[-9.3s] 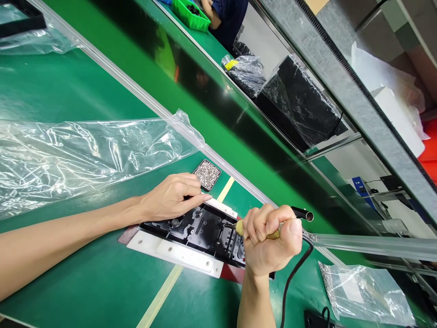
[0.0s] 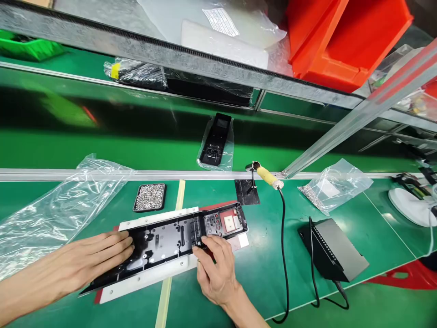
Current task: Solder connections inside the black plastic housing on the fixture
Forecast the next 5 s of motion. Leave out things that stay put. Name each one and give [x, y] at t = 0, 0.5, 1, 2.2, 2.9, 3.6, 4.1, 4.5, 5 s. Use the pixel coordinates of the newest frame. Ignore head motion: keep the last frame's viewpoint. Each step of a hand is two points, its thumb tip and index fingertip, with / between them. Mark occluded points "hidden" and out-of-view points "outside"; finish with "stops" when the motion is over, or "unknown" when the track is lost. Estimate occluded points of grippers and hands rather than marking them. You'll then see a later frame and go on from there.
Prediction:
long black plastic housing: [171, 240] [170, 240] [174, 238] [183, 235] stops
left hand: [106, 265]/[137, 260] [96, 257]/[132, 248] [108, 261]/[144, 247] [151, 191]/[152, 197] [173, 241]/[178, 243] [182, 243]/[185, 244] [181, 245]/[185, 243] [178, 247]/[184, 243] [175, 249]/[185, 247]

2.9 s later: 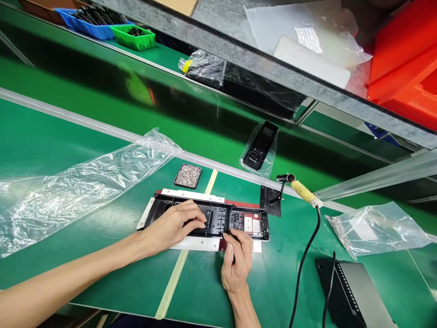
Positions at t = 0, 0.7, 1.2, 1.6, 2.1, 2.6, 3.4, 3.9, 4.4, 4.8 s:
yellow-handled soldering iron: [302, 191] [302, 191] [302, 191] [302, 191] [302, 191] [302, 191] [326, 221] [241, 224] [216, 222] [213, 221]
left hand: [204, 220]/[205, 223] [209, 224]/[210, 227] [207, 226]/[211, 225] [204, 226]/[209, 225] [201, 227]/[209, 229] [197, 229]/[210, 228] [191, 230]/[208, 226] [179, 223]/[194, 217] [172, 223]/[183, 215] [172, 222]/[182, 217]
right hand: [232, 246]/[225, 236] [232, 245]/[225, 236] [234, 244]/[226, 236] [275, 224]/[276, 213] [285, 215]/[283, 207] [295, 198]/[309, 195] [336, 222]/[348, 222] [270, 204]/[254, 225] [233, 204]/[225, 223] [230, 203]/[223, 222]

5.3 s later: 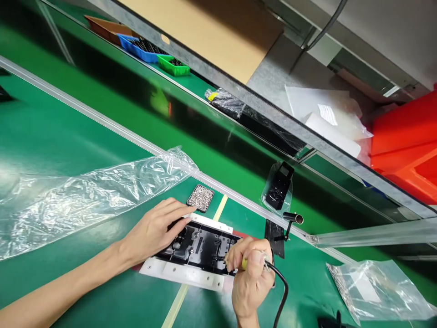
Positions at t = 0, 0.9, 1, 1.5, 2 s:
left hand: [188, 218]/[198, 209] [202, 201]/[196, 208] [203, 201]/[197, 207] [206, 210]/[209, 213] [224, 238]/[219, 243]
right hand: [255, 247]/[245, 262] [254, 256]/[243, 266] [254, 257]/[243, 267] [253, 260]/[245, 269] [257, 262]/[247, 271]

